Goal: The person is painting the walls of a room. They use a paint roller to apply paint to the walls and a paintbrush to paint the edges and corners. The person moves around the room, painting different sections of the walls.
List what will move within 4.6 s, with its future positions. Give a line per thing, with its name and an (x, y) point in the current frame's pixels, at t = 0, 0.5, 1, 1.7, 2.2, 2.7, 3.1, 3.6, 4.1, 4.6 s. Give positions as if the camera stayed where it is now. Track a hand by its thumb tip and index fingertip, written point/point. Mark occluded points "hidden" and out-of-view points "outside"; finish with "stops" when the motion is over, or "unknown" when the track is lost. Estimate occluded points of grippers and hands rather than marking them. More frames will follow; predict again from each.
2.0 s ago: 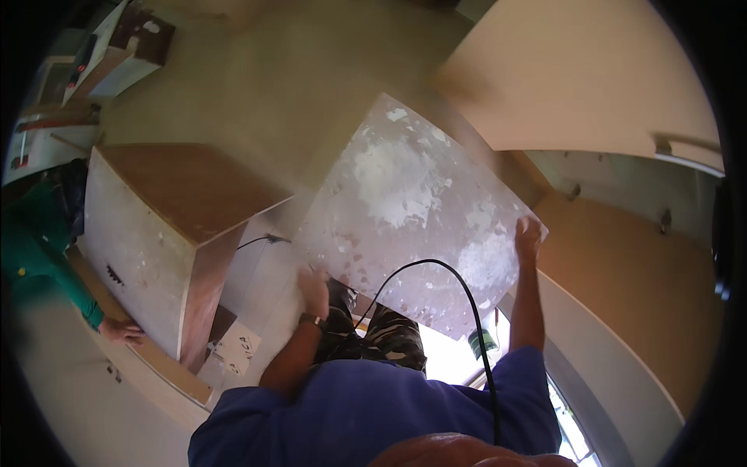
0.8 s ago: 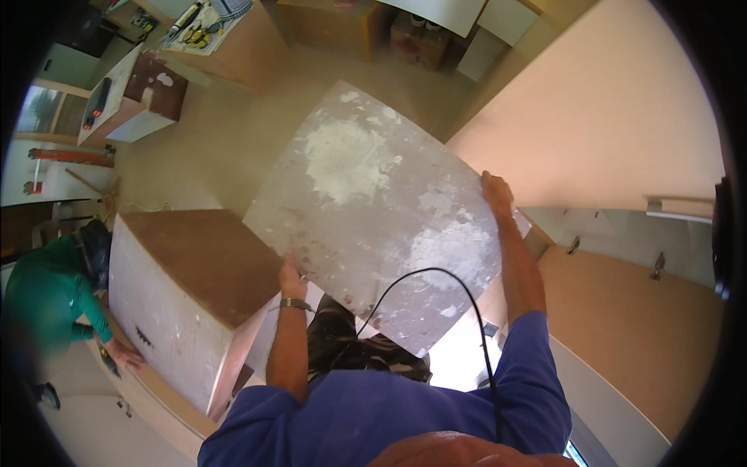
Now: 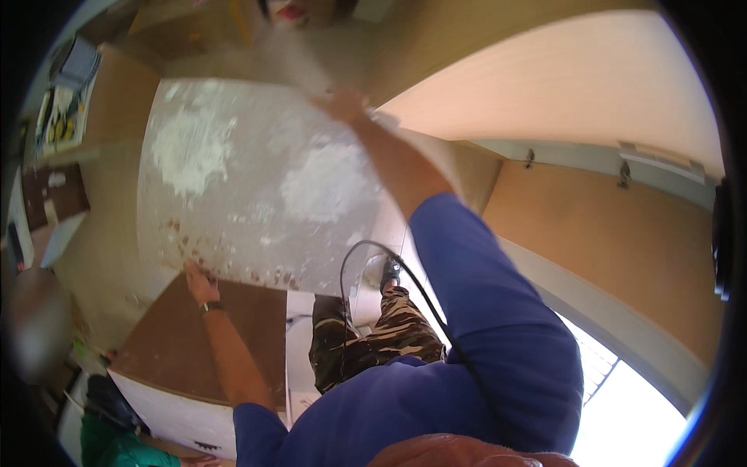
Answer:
paint-stained wooden box: (263, 187) (215, 150) stops
wooden wardrobe door: (607, 239) (607, 239) (628, 256) (643, 168) (660, 226) stops
left hand: (189, 261)/(195, 260) (275, 295)/(258, 296) (390, 187)/(380, 179) (370, 185)/(361, 188) (457, 166)/(445, 166) (483, 225)/(469, 215) (509, 233)/(502, 221) (533, 230)/(525, 219) stops
right hand: (311, 100)/(328, 88) (556, 261)/(566, 266) (609, 273)/(611, 271) (607, 176)/(605, 169) (560, 208)/(555, 201) (422, 343)/(422, 343) (461, 323)/(456, 319) (453, 334)/(449, 329) (454, 324)/(448, 319) (466, 326)/(460, 321)

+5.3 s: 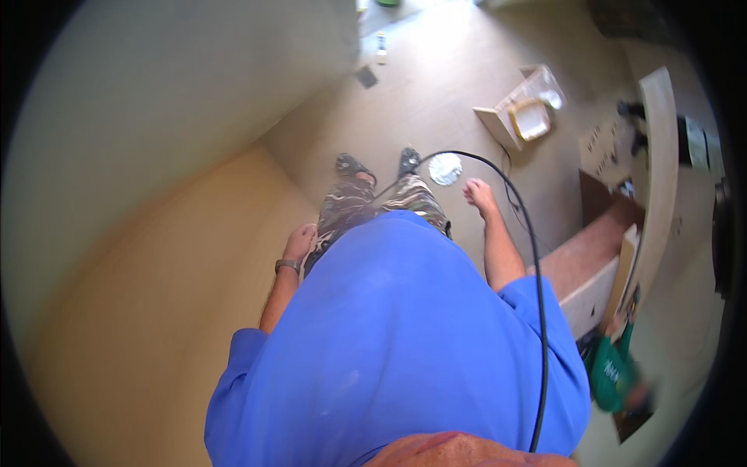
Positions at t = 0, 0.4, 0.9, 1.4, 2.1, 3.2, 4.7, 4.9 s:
white-handled paintbrush: hidden hidden hidden (332, 268) (360, 189) (384, 186) (341, 206) (340, 204)
green paint bucket: (389, 2) (389, 2) (389, 2) (389, 2) (389, 2) outside (452, 79) (455, 82)
left hand: (313, 228)/(316, 233) (325, 258)/(335, 263) (356, 254)/(359, 256) (326, 280)/(327, 284) (363, 208)/(357, 213) (387, 199)/(384, 202) (337, 221)/(335, 216) (336, 219)/(335, 215)
right hand: (464, 183)/(462, 183) (469, 182)/(467, 181) (475, 142)/(473, 141) (489, 180)/(486, 179) (456, 47)/(453, 51) outside (460, 87)/(459, 86) (467, 88)/(466, 87)

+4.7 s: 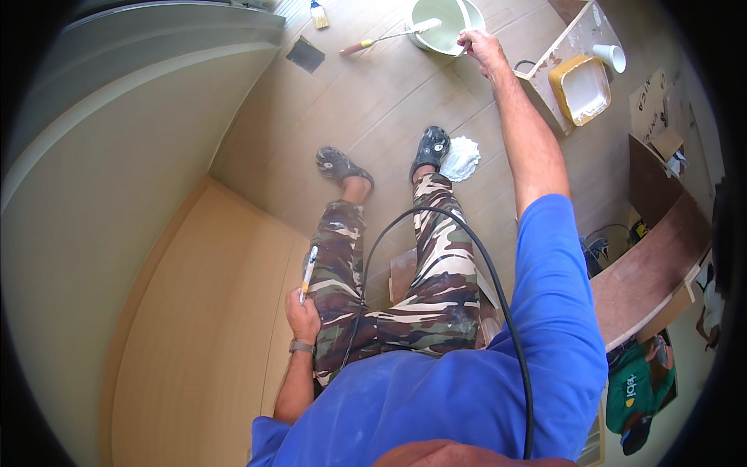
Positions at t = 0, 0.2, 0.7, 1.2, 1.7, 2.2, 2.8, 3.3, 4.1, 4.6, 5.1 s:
white-handled paintbrush: (308, 274) (305, 272) (288, 238) (245, 251) (251, 297) (266, 314) (274, 306) (274, 301) (285, 187) (325, 155) (388, 83)
green paint bucket: (445, 23) (451, 28) (466, 33) stops
round white rag: (461, 158) (461, 158) (461, 158) (443, 109) (381, 31) (367, 91) (360, 96) (354, 87) (341, 85) stops
left hand: (307, 299)/(304, 291) (304, 297)/(302, 290) (292, 261)/(290, 257) (267, 257)/(264, 252) (276, 288)/(273, 285) (288, 300)/(285, 297) (294, 299)/(292, 296) (291, 296)/(291, 295) (275, 204)/(270, 196) (311, 173)/(306, 167) (303, 179)/(296, 174)
right hand: (463, 35)/(459, 34) (474, 34)/(471, 33) (464, 164)/(472, 163) (429, 127)/(434, 111) (374, 35)/(374, 19) (373, 106)/(362, 96) (363, 104)/(349, 96) (353, 68)/(348, 57) (292, 115)/(288, 120) (342, 142)/(338, 141) (427, 88)/(417, 76)

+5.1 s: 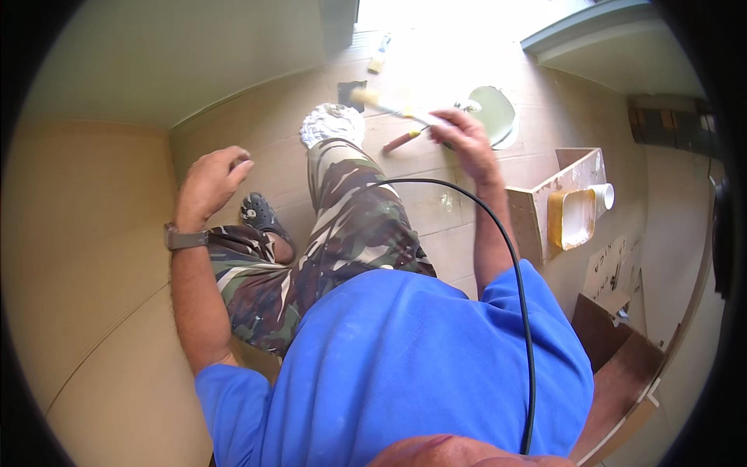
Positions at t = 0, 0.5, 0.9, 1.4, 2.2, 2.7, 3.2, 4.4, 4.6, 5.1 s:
white-handled paintbrush: (399, 110) (513, 92) (511, 95) (516, 108) (495, 122) (484, 122) (479, 124) (386, 88) (319, 93) (240, 92)
left hand: (248, 165)/(244, 159) (249, 168)/(245, 161) (285, 186)/(276, 176) (277, 189)/(269, 180) (227, 181)/(224, 176) (209, 187)/(208, 185) (209, 192)/(207, 189) (204, 224)/(198, 216) (216, 245)/(205, 234) (207, 284)/(195, 263)
right hand: (438, 129)/(431, 117) (523, 122)/(523, 112) (522, 117)/(522, 111) (529, 128)/(527, 125) (506, 122)/(505, 121) (485, 120)/(487, 116) (487, 125)/(485, 123) (413, 117)/(402, 110) (344, 104)/(333, 102) (245, 99)/(247, 101)

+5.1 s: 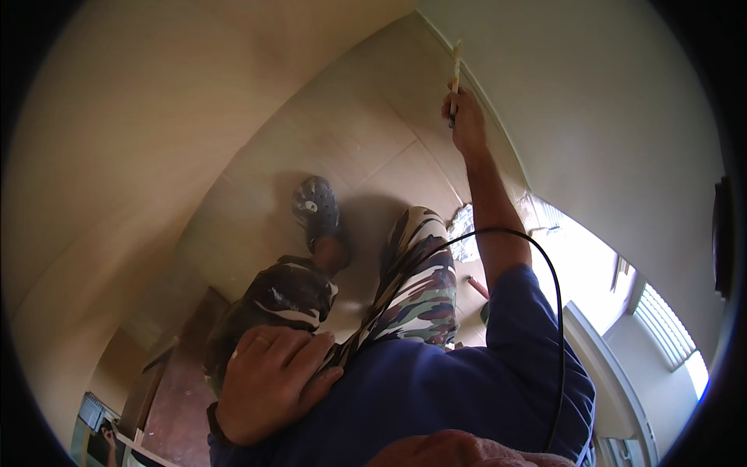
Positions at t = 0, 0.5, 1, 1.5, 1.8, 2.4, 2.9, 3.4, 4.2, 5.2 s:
white-handled paintbrush: (455, 79) (427, 43) (422, 26) (418, 24) (424, 22) (424, 17) (420, 36) (436, 13) (442, 15) (418, 17)
left hand: (332, 373)/(328, 339) (314, 363)/(307, 327) (317, 366)/(306, 329) (313, 365)/(307, 330) stops
right hand: (453, 93)/(446, 91) (421, 51)/(421, 52) (416, 33)/(421, 34) (409, 32)/(413, 34) (417, 34)/(422, 35) (418, 26)/(424, 25) (413, 45)/(419, 46) (429, 17)/(438, 18) (430, 30)/(436, 29) (407, 26)/(414, 29)

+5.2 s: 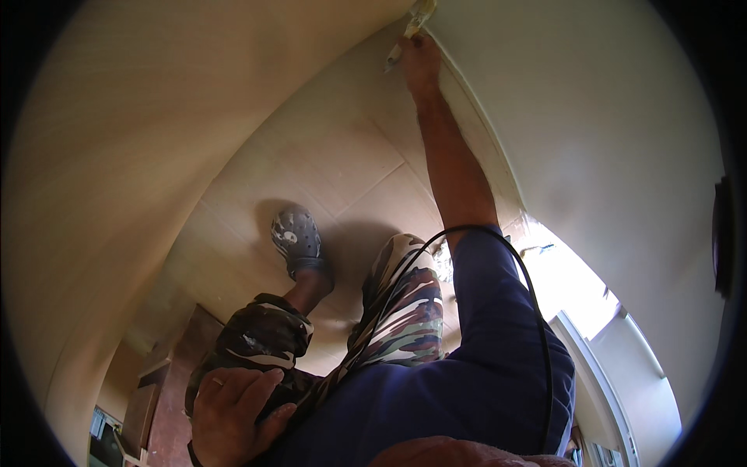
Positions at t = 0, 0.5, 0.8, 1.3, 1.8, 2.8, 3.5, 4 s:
white-handled paintbrush: (412, 29) (406, 45) (425, 63) (455, 5) (451, 9) (541, 364) outside outside
red-handled paint roller: (465, 304) (465, 304) (465, 304) (465, 304) (465, 304) (465, 304) (470, 287) (471, 310)
left hand: (289, 409)/(276, 377) (290, 410)/(280, 376) (291, 412)/(280, 380) (296, 412)/(284, 384) (296, 411)/(284, 384) (519, 385)/(514, 347) outside/(590, 440) outside
right hand: (400, 38)/(408, 42) (398, 56)/(407, 57) (413, 68)/(420, 71) (435, 27)/(448, 22) (435, 20)/(441, 23) (506, 398)/(518, 374) (472, 303)/(471, 302) (462, 318)/(459, 316)

